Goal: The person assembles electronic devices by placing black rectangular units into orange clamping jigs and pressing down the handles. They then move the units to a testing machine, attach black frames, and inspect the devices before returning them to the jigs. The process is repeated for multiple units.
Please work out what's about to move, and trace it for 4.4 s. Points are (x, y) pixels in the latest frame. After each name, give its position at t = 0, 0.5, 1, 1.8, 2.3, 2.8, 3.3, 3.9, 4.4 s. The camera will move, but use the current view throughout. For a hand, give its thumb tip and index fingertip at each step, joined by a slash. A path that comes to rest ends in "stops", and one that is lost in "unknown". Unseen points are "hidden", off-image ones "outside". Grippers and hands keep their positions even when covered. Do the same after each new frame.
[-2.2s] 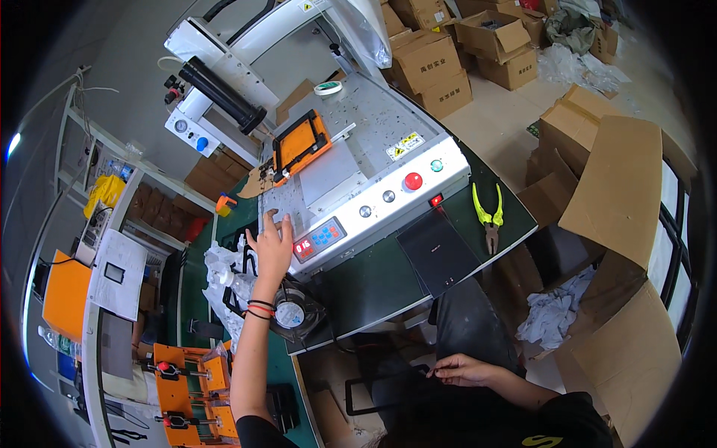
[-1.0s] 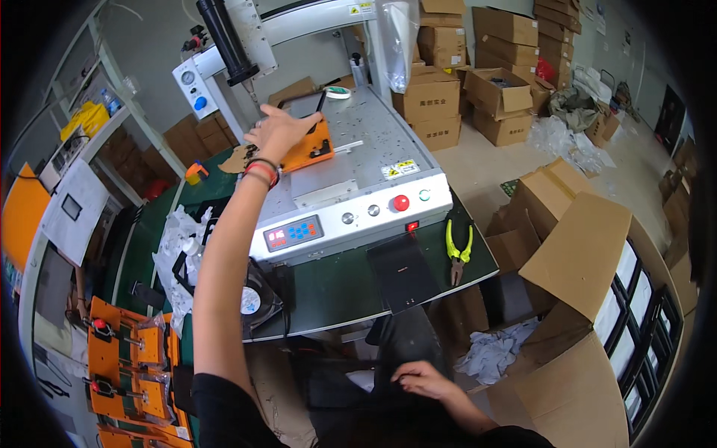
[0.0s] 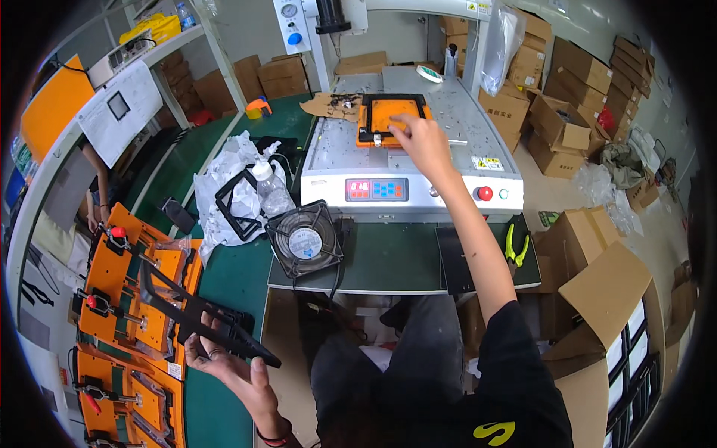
black rectangular plastic frame: (207, 314) (316, 283) (362, 291) (393, 344) (365, 329) (366, 310) (372, 298) stops
black tablet back panel: (459, 260) (459, 260) (459, 260) (459, 260) (457, 254) (431, 273) (374, 298) stops
left hand: (253, 357)/(191, 332) (354, 339)/(283, 297) (394, 351)/(328, 302) (386, 366)/(424, 355) (397, 358)/(411, 350) (374, 311)/(387, 277) (332, 329)/(388, 273) (335, 330)/(386, 271) (333, 327)/(391, 283)
right hand: (398, 127)/(401, 121) (491, 221)/(508, 195) (479, 227)/(510, 189) (448, 320)/(371, 298) (438, 294)/(476, 254) (431, 331)/(444, 284) (371, 361)/(381, 315) stops

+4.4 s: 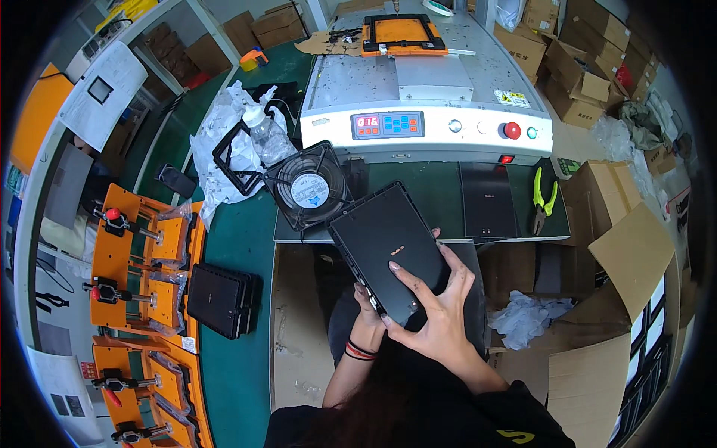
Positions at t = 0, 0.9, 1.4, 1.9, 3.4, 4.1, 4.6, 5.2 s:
black rectangular plastic frame: (392, 253) (363, 276) (256, 294) (200, 366) (237, 393) (241, 373) (210, 390) (196, 412)
black tablet back panel: (393, 253) (363, 276) (253, 295) (200, 365) (237, 393) (243, 371) (209, 391) (195, 413)
assembled black tablet cover: hidden hidden hidden hidden (182, 379) (240, 392) (235, 352) (235, 352)
left hand: (348, 285)/(412, 230) (343, 293)/(338, 273) (245, 325)/(247, 305) (164, 410)/(146, 425) (186, 395)/(176, 388) (278, 404)/(273, 393) (209, 426)/(203, 421) (207, 439)/(204, 436)
right hand: (388, 319)/(399, 267) (389, 265)/(384, 241) (311, 348)/(297, 306) (248, 379)/(231, 375) (269, 396)/(258, 395) (293, 385)/(277, 381) (244, 396)/(233, 394) (216, 421)/(208, 418)

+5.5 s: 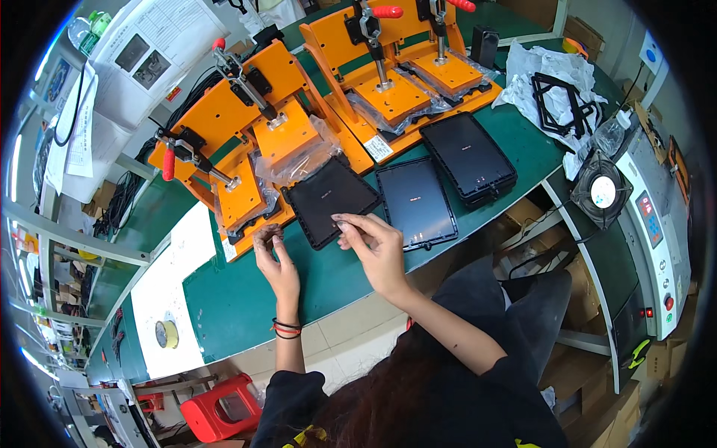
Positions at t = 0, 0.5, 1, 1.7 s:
black rectangular plastic frame: (330, 200) (309, 172) (307, 167) (336, 165)
black tablet back panel: (330, 200) (309, 172) (307, 167) hidden
left hand: (276, 237)/(276, 230) (282, 235)/(283, 229) (274, 231)/(268, 221) (200, 30)/(217, 24)
right hand: (343, 227)/(336, 216) (314, 187)/(312, 180) (312, 187)/(308, 184) (377, 252)/(363, 246)

